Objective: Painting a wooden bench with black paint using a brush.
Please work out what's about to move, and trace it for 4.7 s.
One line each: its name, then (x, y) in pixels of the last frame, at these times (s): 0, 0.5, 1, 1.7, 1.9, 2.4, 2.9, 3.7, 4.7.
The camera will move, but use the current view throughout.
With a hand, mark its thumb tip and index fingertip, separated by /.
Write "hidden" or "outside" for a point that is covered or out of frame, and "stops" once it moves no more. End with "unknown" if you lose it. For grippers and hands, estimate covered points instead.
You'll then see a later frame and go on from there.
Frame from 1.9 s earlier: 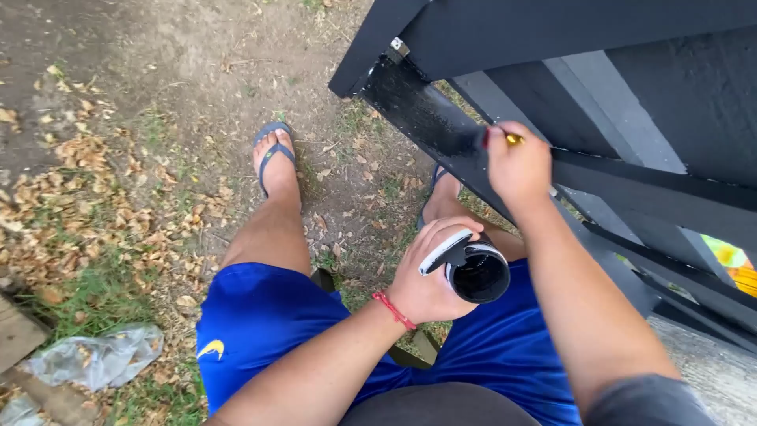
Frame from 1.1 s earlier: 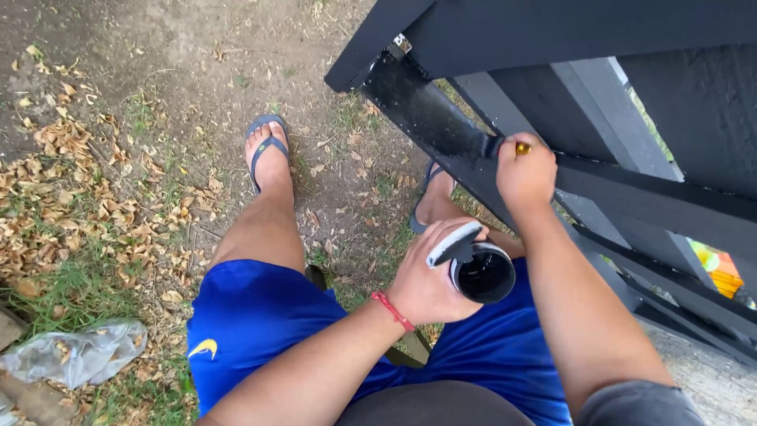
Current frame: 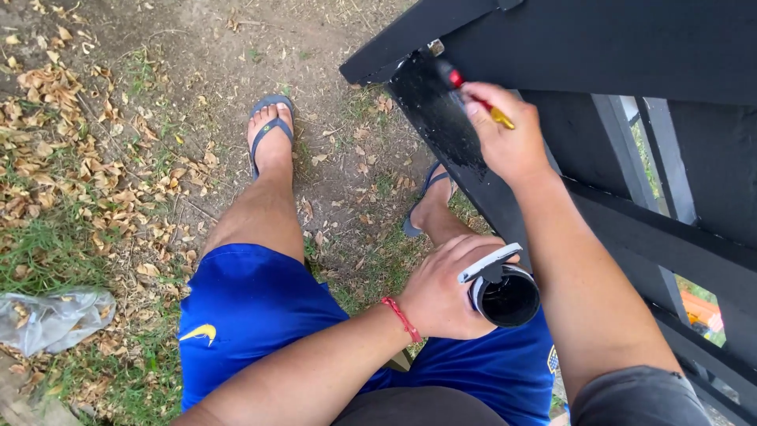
paintbrush with red and yellow handle: (459, 83) (475, 121) (463, 111) (479, 133) (505, 129) (494, 122) (489, 141) (443, 106) (460, 136)
small jar of black paint with attached white lid: (504, 295) (507, 302) (504, 299) (509, 300) (509, 301) (509, 298) (510, 304) (515, 333) (518, 325)
left hand: (506, 307)/(515, 254) (506, 315)/(517, 260) (505, 314)/(516, 260) (501, 312)/(517, 261) (507, 317)/(521, 262) (500, 313)/(519, 255) (511, 321)/(523, 264) (504, 342)/(528, 288) (503, 336)/(526, 281)
right hand: (468, 103)/(462, 88) (484, 139)/(476, 129) (470, 131)/(462, 124) (484, 124)/(487, 147) (521, 130)/(517, 118) (511, 110)/(499, 136) (503, 145)/(490, 146) (446, 110)/(442, 102) (469, 149)/(461, 139)

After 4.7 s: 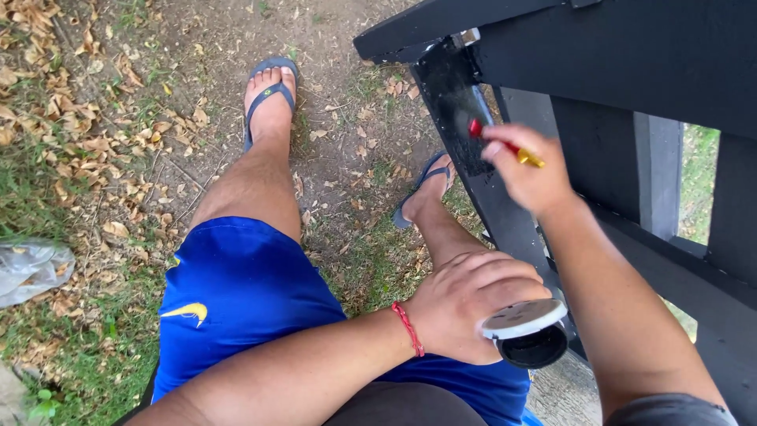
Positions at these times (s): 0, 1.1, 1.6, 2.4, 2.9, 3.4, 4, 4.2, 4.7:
paintbrush with red and yellow handle: (483, 133) (474, 115) (457, 134) (454, 110) (502, 115) (487, 112) (476, 119) (488, 146) (470, 127)
right hand: (489, 147)/(483, 135) (483, 112)/(479, 127) (464, 146)/(459, 142) (467, 120)/(448, 119) (520, 122)/(501, 121) (504, 107)/(481, 114) (492, 111)/(472, 126) (496, 135)/(499, 154) (488, 131)/(468, 138)

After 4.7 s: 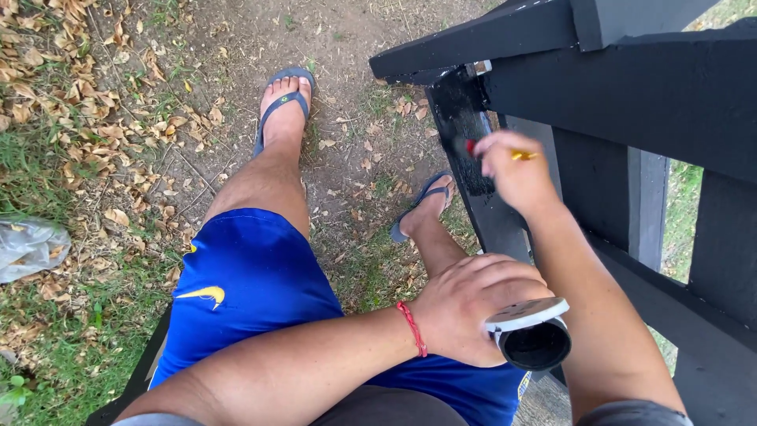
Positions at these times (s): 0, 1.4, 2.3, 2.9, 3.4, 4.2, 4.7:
paintbrush with red and yellow handle: (479, 148) (497, 157) (487, 184) (503, 214) (480, 200) (490, 195) (518, 189)
small jar of black paint with attached white lid: (530, 338) (534, 337) (534, 339) (536, 354) (534, 352) stops
left hand: (518, 344)/(548, 297) (521, 340)/(550, 297) (517, 344)/(549, 298) (504, 351)/(551, 316) (508, 348)/(550, 313) stops
right hand: (496, 153)/(477, 158) (528, 145)/(505, 150) (490, 169)/(505, 193) (499, 220)/(497, 226) (488, 211)/(480, 198) (494, 203)/(487, 196) (525, 194)/(518, 185)

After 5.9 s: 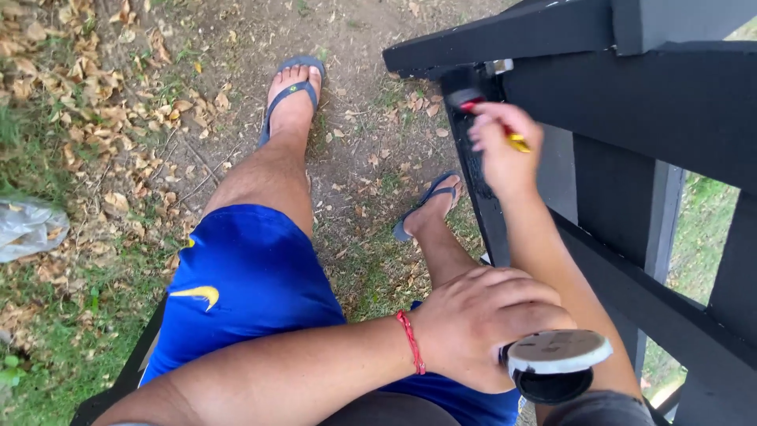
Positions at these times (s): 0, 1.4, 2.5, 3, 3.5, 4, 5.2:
paintbrush with red and yellow handle: (478, 111) (490, 110) (506, 75) (516, 164) (521, 143) (542, 211) (530, 232)
small jar of black paint with attached white lid: (551, 369) (547, 368) (544, 368) (539, 372) (543, 363) (537, 368) (539, 378)
left hand: (512, 372)/(564, 321) (515, 370)/(566, 324) (522, 384)/(564, 317) (521, 363)/(559, 331) (525, 359)/(563, 323) (513, 368)/(559, 333) (504, 375)/(562, 343)
right hand: (483, 120)/(475, 109) (513, 103)/(491, 104) (521, 76)/(507, 59) (527, 176)/(518, 162) (541, 146)/(517, 141) (553, 217)/(555, 207) (536, 236)/(527, 233)

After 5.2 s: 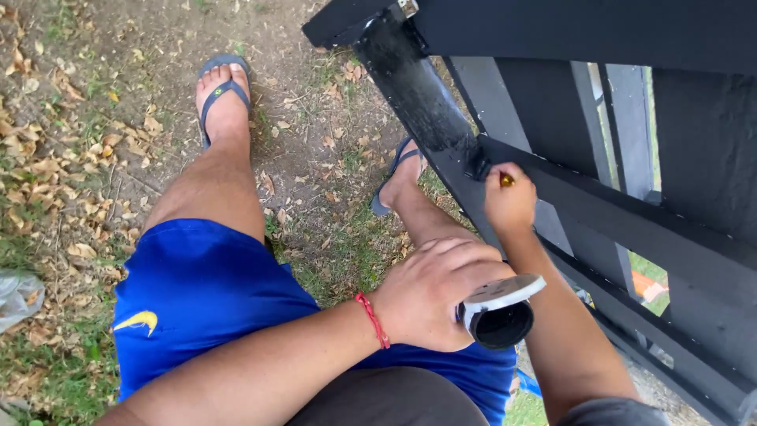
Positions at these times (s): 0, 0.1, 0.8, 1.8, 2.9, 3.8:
paintbrush with red and yellow handle: (491, 173) (506, 187) (478, 159) (481, 152) (493, 162) outside
small jar of black paint with attached white lid: (497, 317) (499, 325) (497, 326) (498, 325) (497, 323) outside
left hand: (465, 323)/(512, 277) (467, 328)/(511, 287) (469, 322)/(509, 287) (466, 323)/(509, 286) (475, 331)/(516, 286) outside
right hand: (497, 175)/(489, 175) (503, 187)/(500, 183) (479, 171)/(478, 161) (488, 159)/(478, 157) (513, 179)/(497, 168) outside

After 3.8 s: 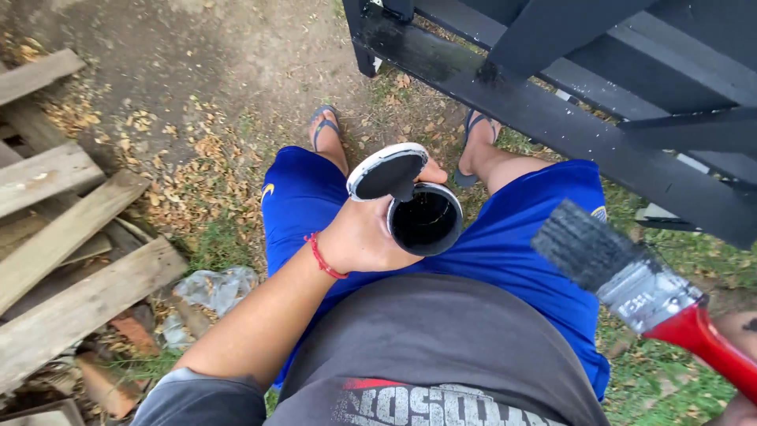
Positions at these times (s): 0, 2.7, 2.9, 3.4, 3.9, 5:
paintbrush with red and yellow handle: (680, 322) outside outside (687, 328) (643, 156) (502, 83)
small jar of black paint with attached white lid: (421, 215) (484, 383) (483, 375) (459, 297) (403, 186) (441, 150)
left hand: (442, 215)/(441, 178) (451, 397)/(502, 334) (452, 378)/(502, 328) (416, 313)/(469, 251) (423, 221)/(412, 173) (440, 164)/(447, 131)
right hand: (596, 235)/(626, 190) outside/(531, 421) outside outside (692, 186)/(682, 169) (516, 83)/(514, 78)

